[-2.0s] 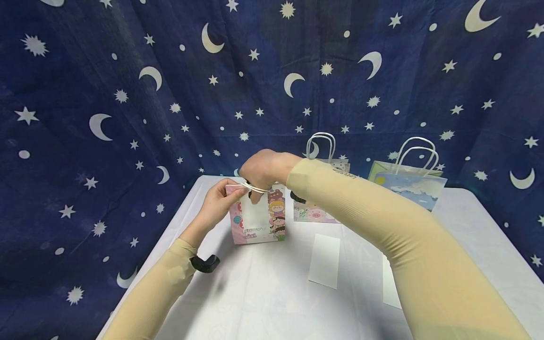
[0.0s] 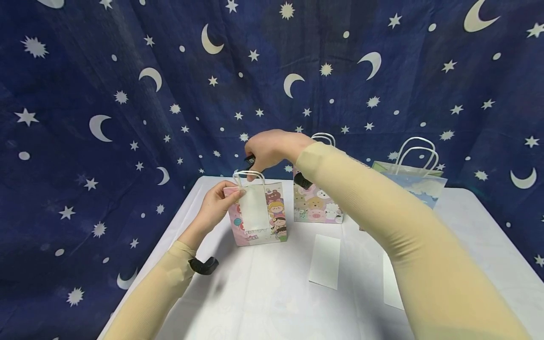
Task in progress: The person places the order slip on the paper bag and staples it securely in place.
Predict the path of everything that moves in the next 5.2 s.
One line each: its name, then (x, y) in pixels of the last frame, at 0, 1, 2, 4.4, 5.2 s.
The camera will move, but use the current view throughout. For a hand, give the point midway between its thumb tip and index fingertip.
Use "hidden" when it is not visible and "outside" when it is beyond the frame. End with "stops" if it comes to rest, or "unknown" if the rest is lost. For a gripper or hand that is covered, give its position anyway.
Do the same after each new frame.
black stapler: (251, 161) (305, 164) (389, 225) hidden (459, 281)
pink cartoon paper bag: (258, 215) (253, 211) (251, 202) (244, 195) (245, 194)
white order slip: (254, 208) (249, 205) (247, 195) (242, 187) (242, 187)
left hand: (242, 192) (238, 188) (236, 179) (229, 172) (230, 171)
right hand: (251, 172) (300, 174) (381, 229) unknown

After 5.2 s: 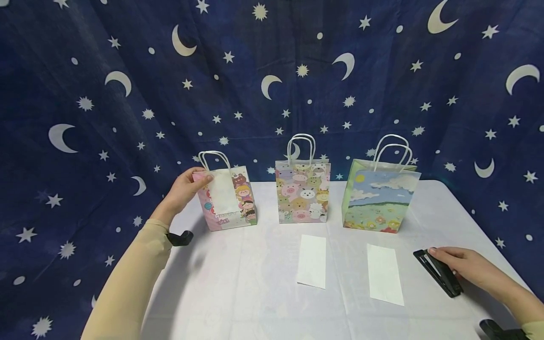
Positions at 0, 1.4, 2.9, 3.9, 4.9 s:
left hand: (211, 176) (195, 160) (246, 197) (295, 231) (305, 241)
right hand: (441, 252) (445, 244) (385, 217) (343, 193) (326, 158)

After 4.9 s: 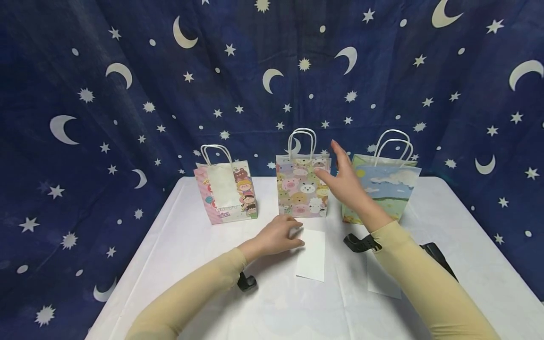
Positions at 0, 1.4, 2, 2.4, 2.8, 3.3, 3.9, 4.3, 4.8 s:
animal-print paper bag: (303, 186) (300, 189) (299, 190) (300, 193) (301, 197) (300, 201) stops
white order slip: (311, 255) (311, 256) (308, 242) (299, 222) (292, 208) (292, 202) stops
left hand: (305, 236) (307, 245) (299, 233) (289, 216) (284, 196) (283, 188) (286, 187) stops
right hand: (326, 153) (323, 162) (320, 170) (319, 170) (320, 172) (319, 177) (312, 179) stops

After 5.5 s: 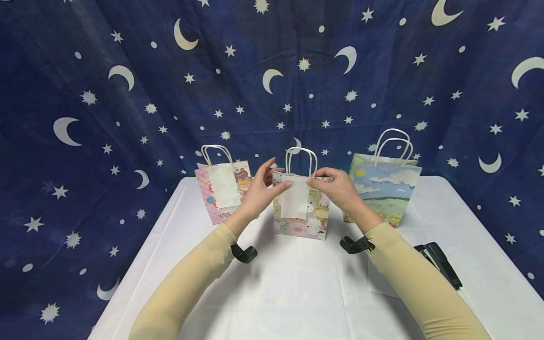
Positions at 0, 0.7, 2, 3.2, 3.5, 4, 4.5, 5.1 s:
black stapler: (439, 264) (439, 264) (439, 264) (439, 264) (439, 264) (439, 264) (439, 264) (425, 262)
left hand: (285, 171) (293, 183) (292, 184) (290, 185) stops
right hand: (312, 182) (311, 182) (313, 180) (344, 201) (369, 211) (410, 227) (442, 243) (444, 253)

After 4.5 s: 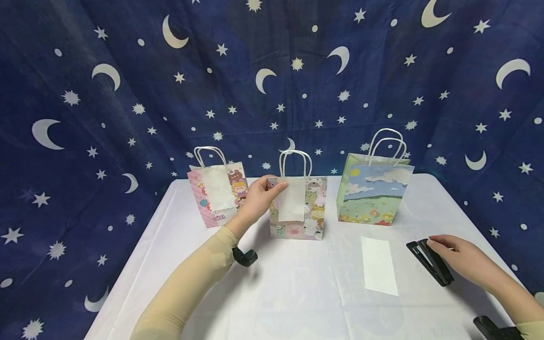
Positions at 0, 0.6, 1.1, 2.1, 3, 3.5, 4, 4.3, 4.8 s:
black stapler: (430, 263) (427, 261) (427, 261) (427, 262) (404, 236) (380, 219) (352, 187) (340, 171) (324, 150)
right hand: (434, 239) (436, 249) (433, 250) (425, 252) (404, 227) (382, 209) (353, 177) (340, 161) (319, 148)

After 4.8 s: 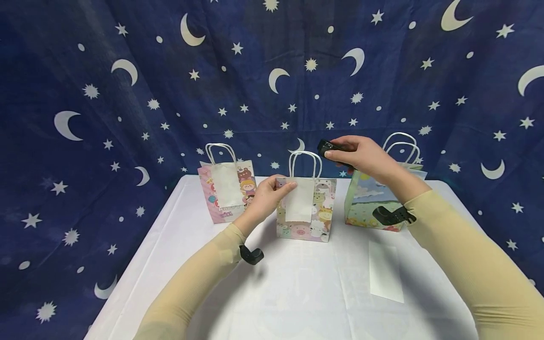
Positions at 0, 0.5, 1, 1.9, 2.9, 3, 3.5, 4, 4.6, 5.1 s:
black stapler: (337, 151) (319, 151) (310, 162) (305, 178) (301, 181) stops
right hand: (330, 149) (312, 150) (303, 166) (301, 181) (304, 186) stops

